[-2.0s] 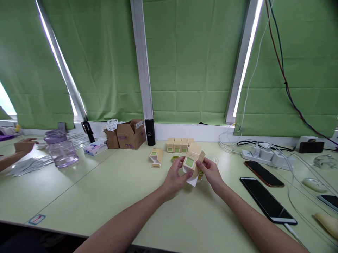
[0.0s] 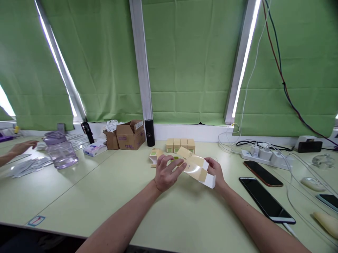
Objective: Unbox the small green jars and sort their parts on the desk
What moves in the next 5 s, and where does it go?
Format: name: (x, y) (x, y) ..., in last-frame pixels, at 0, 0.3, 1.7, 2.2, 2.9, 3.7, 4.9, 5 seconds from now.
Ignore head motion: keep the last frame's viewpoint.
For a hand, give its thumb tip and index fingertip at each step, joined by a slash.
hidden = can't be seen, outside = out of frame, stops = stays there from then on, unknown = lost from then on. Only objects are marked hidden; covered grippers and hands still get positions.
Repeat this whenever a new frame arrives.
tan paper carton with green label: (193, 166) (190, 162) (166, 157) (165, 157) (165, 157) stops
green jar lid: (198, 172) (198, 172) (198, 172) (198, 172) (198, 172) (195, 170) (195, 160) (195, 160)
clear plastic jar body: (198, 176) (198, 176) (198, 176) (198, 176) (198, 176) (194, 175) (196, 164) (196, 164)
left hand: (182, 168)/(186, 165) (180, 164)/(183, 161) (166, 162)/(166, 154) (164, 162)/(164, 155) (164, 162)/(163, 155) (193, 177)/(193, 164) (185, 161)/(186, 160) (184, 161)/(185, 161)
right hand: (202, 162)/(202, 163) (202, 161)/(202, 163) (202, 160)/(200, 163) (202, 161)/(200, 164) (215, 154)/(213, 156) (201, 176)/(195, 166) (201, 160)/(196, 160) (201, 159)/(197, 159)

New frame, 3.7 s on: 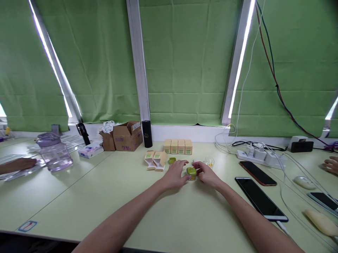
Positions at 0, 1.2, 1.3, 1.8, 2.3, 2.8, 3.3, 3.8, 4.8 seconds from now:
green jar lid: (191, 171) (191, 161) (192, 161) (190, 163) (188, 165) (186, 166) (183, 164) (176, 160) (177, 162)
clear plastic jar body: (191, 176) (193, 165) (193, 165) (193, 164) (191, 166) (190, 168) (189, 167) (196, 157) (207, 163)
small white jar insert: hidden hidden hidden hidden hidden hidden (187, 166) (180, 161) (181, 163)
left hand: (190, 178)/(190, 165) (181, 162)/(183, 161) (181, 162)/(183, 162) (183, 164)/(183, 163) (184, 165)/(184, 163) (183, 164)/(183, 165) (180, 161)/(178, 163) (174, 157)/(171, 162) (176, 158)/(173, 163)
right hand: (198, 177)/(192, 167) (197, 161)/(193, 161) (198, 160)/(194, 160) (191, 167)/(197, 156) (189, 170)/(194, 157) (188, 172)/(190, 158) (190, 171)/(191, 158) (200, 161)/(198, 160) (215, 164)/(211, 160)

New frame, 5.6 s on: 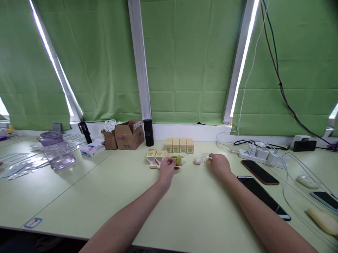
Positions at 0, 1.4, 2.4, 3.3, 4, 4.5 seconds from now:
green jar lid: (178, 161) (190, 162) (191, 162) (187, 166) stops
small white jar insert: (183, 162) (194, 162) (195, 162) (190, 166) stops
left hand: (177, 157)/(174, 161) (180, 157)/(180, 167) (185, 160)/(182, 158) (189, 166)/(190, 161) (188, 164)/(191, 163) (191, 169)/(189, 161)
right hand: (212, 159)/(210, 159) (193, 162)/(191, 159) (193, 161)/(194, 160) (191, 168)/(187, 162) (191, 169)/(187, 163) (190, 166)/(190, 164)

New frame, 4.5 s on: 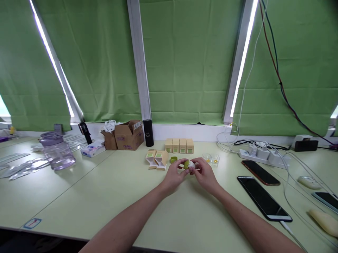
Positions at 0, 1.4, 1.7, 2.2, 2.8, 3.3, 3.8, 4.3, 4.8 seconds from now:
green jar lid: (186, 164) (180, 158) stops
small white jar insert: (192, 166) (201, 156) (202, 156) (190, 155) (190, 159) stops
left hand: (191, 169)/(189, 161) (181, 159)/(178, 154) stops
right hand: (190, 166)/(190, 164) (201, 157)/(200, 153) (198, 158)/(201, 150) (194, 157)/(190, 150) (198, 161)/(194, 153) (200, 161)/(197, 158) (198, 161)/(196, 155) (193, 160)/(191, 156) (195, 163)/(192, 158)

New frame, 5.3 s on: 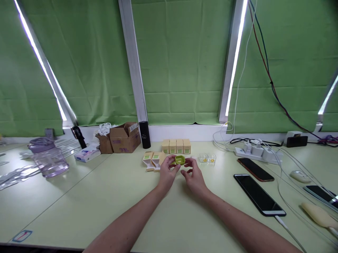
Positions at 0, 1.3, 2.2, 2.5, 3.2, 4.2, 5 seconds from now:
green jar lid: (180, 160) (186, 164) (189, 165) (189, 165) (187, 166) stops
left hand: (181, 164)/(177, 157) (184, 165)/(188, 171) (183, 167)/(184, 162) (182, 167)/(184, 163) (182, 167)/(182, 168) (184, 168)/(183, 163) (185, 169)/(185, 159)

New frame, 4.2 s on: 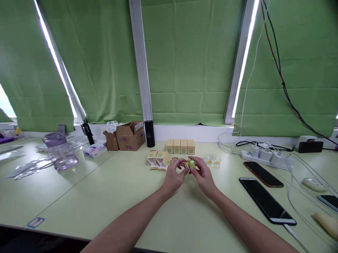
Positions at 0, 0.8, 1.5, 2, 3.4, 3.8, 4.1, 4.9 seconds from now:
green jar lid: (191, 164) (190, 165) (189, 167) (190, 169) (189, 166) (183, 162) (182, 159) (177, 154)
left hand: (188, 168)/(187, 162) (189, 169)/(189, 159) (189, 171)/(192, 163) (189, 172)/(191, 164) (187, 170)/(190, 162) (181, 166)/(182, 158) (181, 164)/(180, 155) (178, 156)/(176, 159)
right hand: (191, 167)/(189, 158) (193, 171)/(188, 160) (195, 168)/(188, 167) (196, 167)/(191, 169) (194, 167)/(191, 172) (191, 171)/(188, 175) (193, 172)/(191, 175) (195, 179)/(192, 179)

